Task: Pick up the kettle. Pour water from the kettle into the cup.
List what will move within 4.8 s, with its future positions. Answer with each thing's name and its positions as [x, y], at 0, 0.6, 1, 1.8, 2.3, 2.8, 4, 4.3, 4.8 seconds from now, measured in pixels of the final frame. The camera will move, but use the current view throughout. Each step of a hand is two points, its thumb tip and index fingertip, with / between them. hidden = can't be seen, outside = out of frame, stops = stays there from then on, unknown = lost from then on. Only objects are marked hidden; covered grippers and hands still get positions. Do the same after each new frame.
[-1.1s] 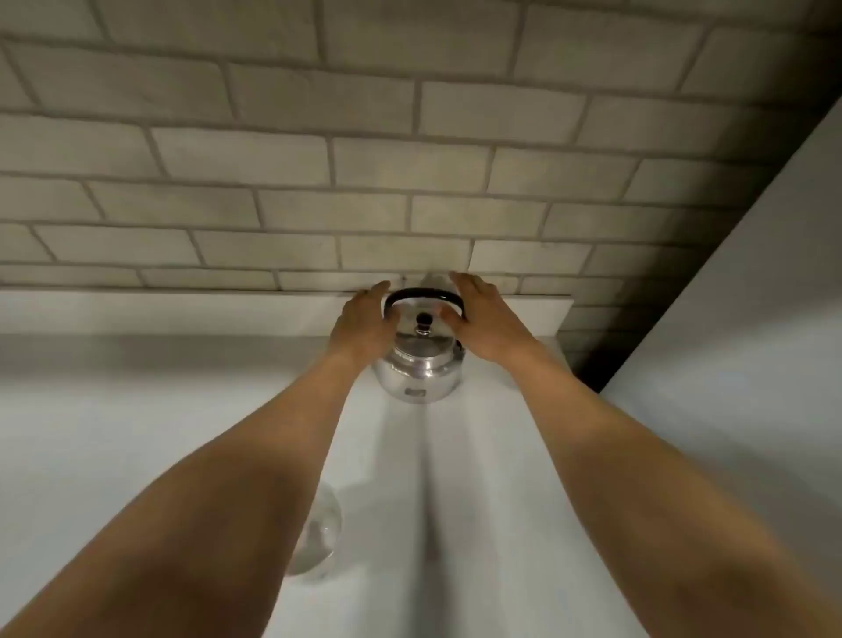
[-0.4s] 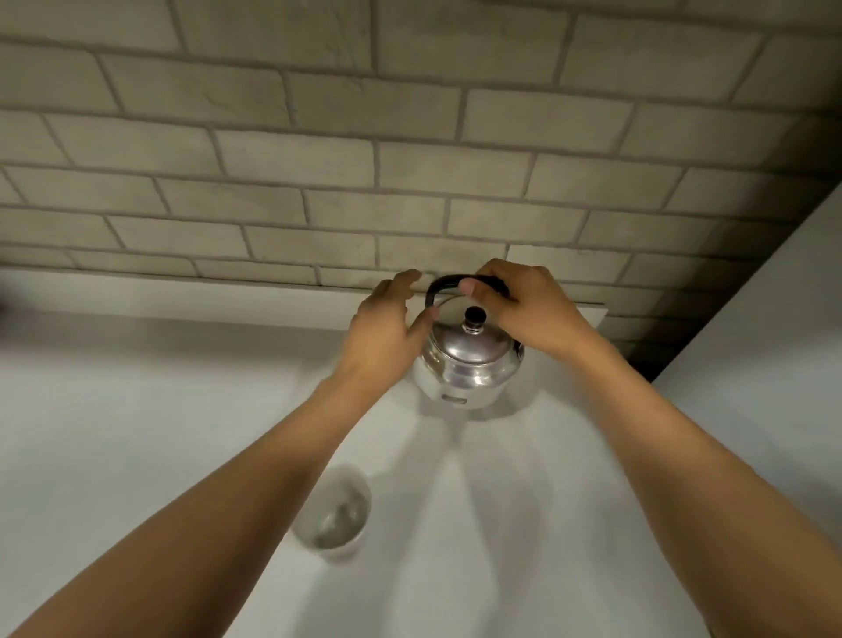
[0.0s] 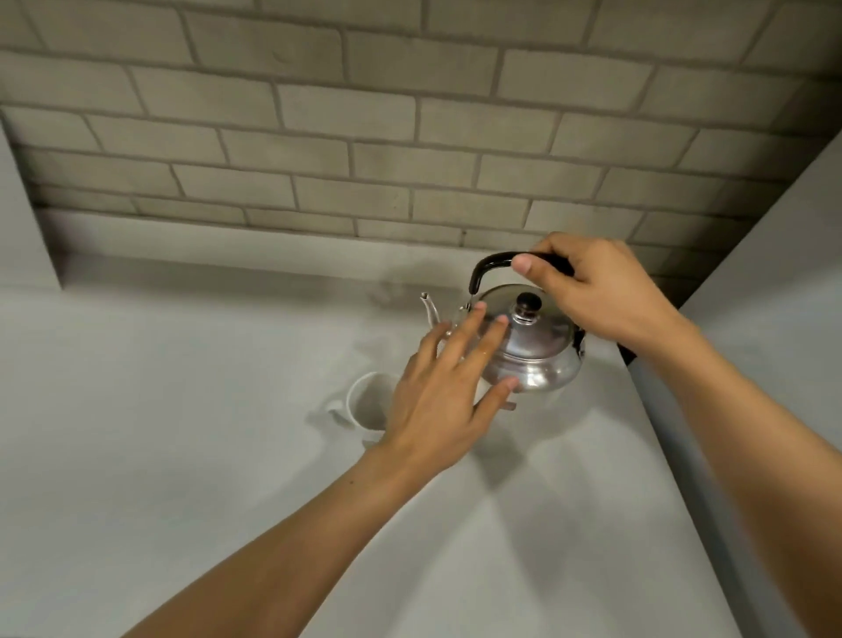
silver kettle with black handle: [526, 342] [515, 430] [518, 413] [544, 395] [553, 388] [553, 386] [551, 381] [551, 382] [544, 383]
left hand: [511, 374]/[497, 315] [507, 446]/[483, 386] [499, 422]/[470, 366] [511, 407]/[482, 358] [516, 401]/[486, 352] [514, 399]/[485, 349] [508, 396]/[477, 347] [507, 396]/[474, 349] [501, 399]/[471, 352]
right hand: [519, 255]/[526, 272] [475, 341]/[489, 350] [427, 331]/[434, 331] [409, 333]/[422, 340] [409, 333]/[422, 339] [405, 335]/[421, 337] [398, 338]/[412, 338] stops

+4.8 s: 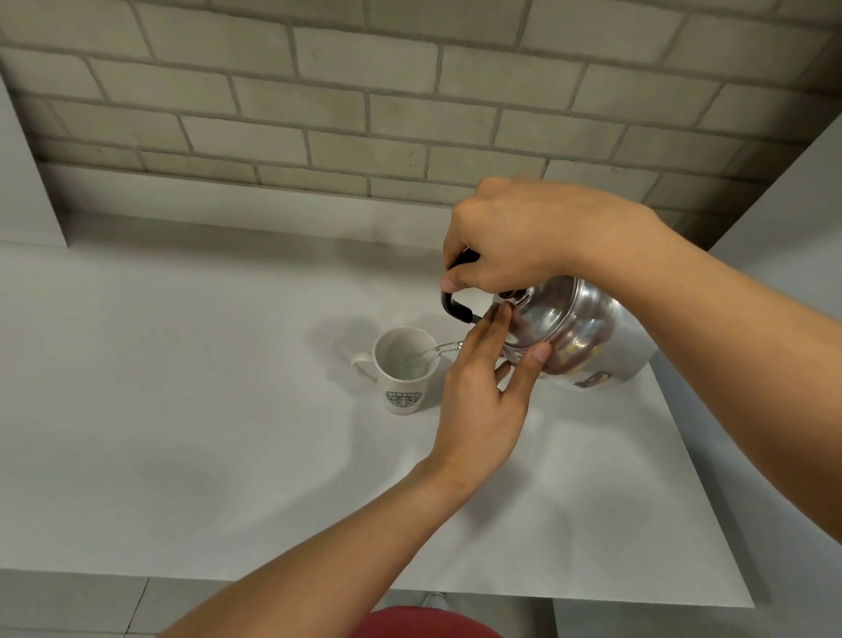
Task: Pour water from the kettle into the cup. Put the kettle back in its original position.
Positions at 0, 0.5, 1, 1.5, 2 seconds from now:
silver kettle with black handle: [575, 326] [551, 351] [571, 361] [539, 294] [489, 262]
left hand: [533, 343]/[501, 300] [526, 358]/[517, 320] [528, 300]/[533, 276] [497, 233]/[496, 223] [460, 207]/[467, 196]
right hand: [434, 279]/[448, 281] [500, 264]/[493, 263] [581, 274]/[568, 270] [602, 256]/[593, 227] [533, 222]/[523, 215]

